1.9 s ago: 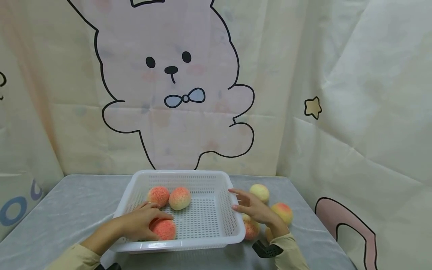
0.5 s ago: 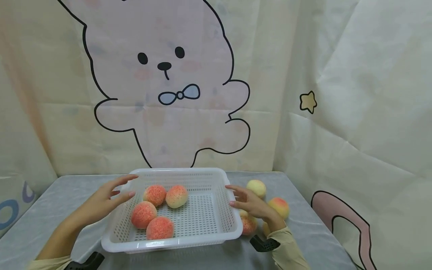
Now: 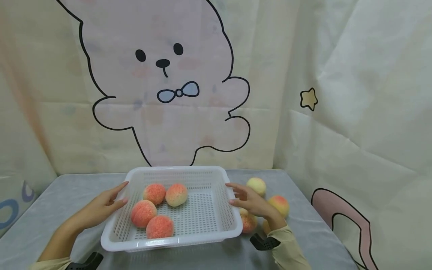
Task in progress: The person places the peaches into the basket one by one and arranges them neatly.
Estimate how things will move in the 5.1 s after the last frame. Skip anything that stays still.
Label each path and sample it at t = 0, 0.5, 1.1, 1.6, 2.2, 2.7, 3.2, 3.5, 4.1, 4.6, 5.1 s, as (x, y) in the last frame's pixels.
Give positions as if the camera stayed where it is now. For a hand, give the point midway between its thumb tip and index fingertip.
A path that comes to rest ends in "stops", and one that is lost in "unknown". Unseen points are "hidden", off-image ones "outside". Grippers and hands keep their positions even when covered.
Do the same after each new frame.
yellow peach with red blush: (279, 206) (279, 206) (276, 207) (277, 206) (276, 182) (235, 179) (194, 201) (187, 207) (186, 212) (182, 211) (181, 211)
right hand: (230, 194) (257, 181) (279, 199) (280, 201) (277, 179) (237, 177) (195, 198) (188, 204) (186, 210) (182, 210) (182, 209)

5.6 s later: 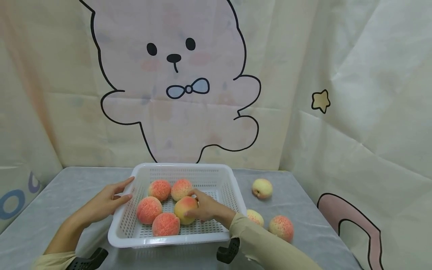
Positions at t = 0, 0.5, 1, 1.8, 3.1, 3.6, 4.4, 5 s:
right hand: (187, 208) (186, 208) (191, 201) (219, 180) (263, 173) (263, 179) (265, 186) (261, 181)

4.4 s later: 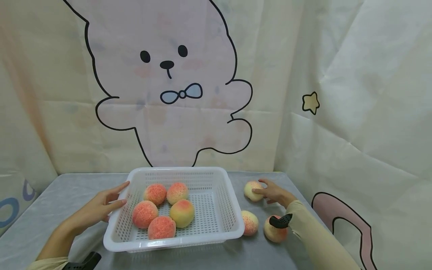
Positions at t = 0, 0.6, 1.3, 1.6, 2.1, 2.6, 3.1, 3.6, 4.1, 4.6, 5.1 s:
pale yellow speckled peach: (254, 191) (253, 184) (237, 162) (214, 165) (199, 188) (197, 197) (197, 200) stops
right hand: (259, 187) (254, 181) (239, 159) (218, 163) (200, 187) (199, 195) (197, 197) (198, 193) (204, 183) (219, 175) (239, 174)

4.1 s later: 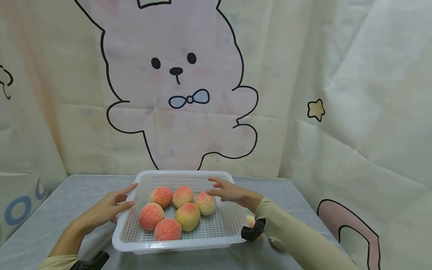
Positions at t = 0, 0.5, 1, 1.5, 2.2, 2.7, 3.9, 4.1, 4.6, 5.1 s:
pink and cream speckled peach: (275, 241) (275, 241) (275, 241) (275, 241) (275, 241) (283, 233) (271, 205) (259, 202) (233, 204) (225, 203)
right hand: (210, 186) (225, 178) (245, 178) (263, 190) (278, 209) (286, 227) (273, 204) (261, 200) (236, 202) (225, 202)

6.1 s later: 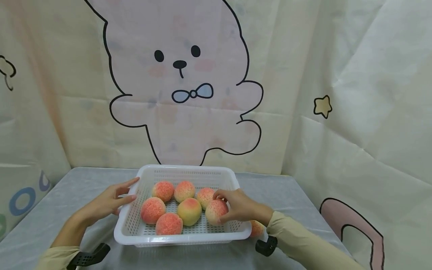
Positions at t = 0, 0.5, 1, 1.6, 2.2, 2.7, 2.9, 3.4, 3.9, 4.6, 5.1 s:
red and yellow speckled peach: (257, 229) (257, 229) (257, 229) (257, 229) (257, 229) (257, 229) (257, 229) (256, 218) (258, 204) (260, 191) (250, 189)
right hand: (218, 213) (217, 211) (218, 209) (216, 206) (226, 195) (259, 197) (263, 217) (257, 223) (260, 204) (262, 190) (253, 188)

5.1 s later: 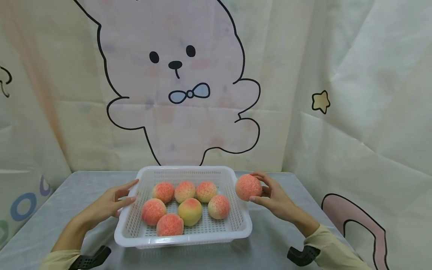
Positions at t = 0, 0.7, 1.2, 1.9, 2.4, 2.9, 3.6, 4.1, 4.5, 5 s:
red and yellow speckled peach: (248, 188) (233, 191) (226, 193) (217, 201) (213, 209) (210, 216) (209, 220) (209, 223) stops
right hand: (252, 186) (237, 189) (230, 191) (219, 198) (215, 206) (211, 213) (208, 221) (209, 222) (208, 222) (211, 217)

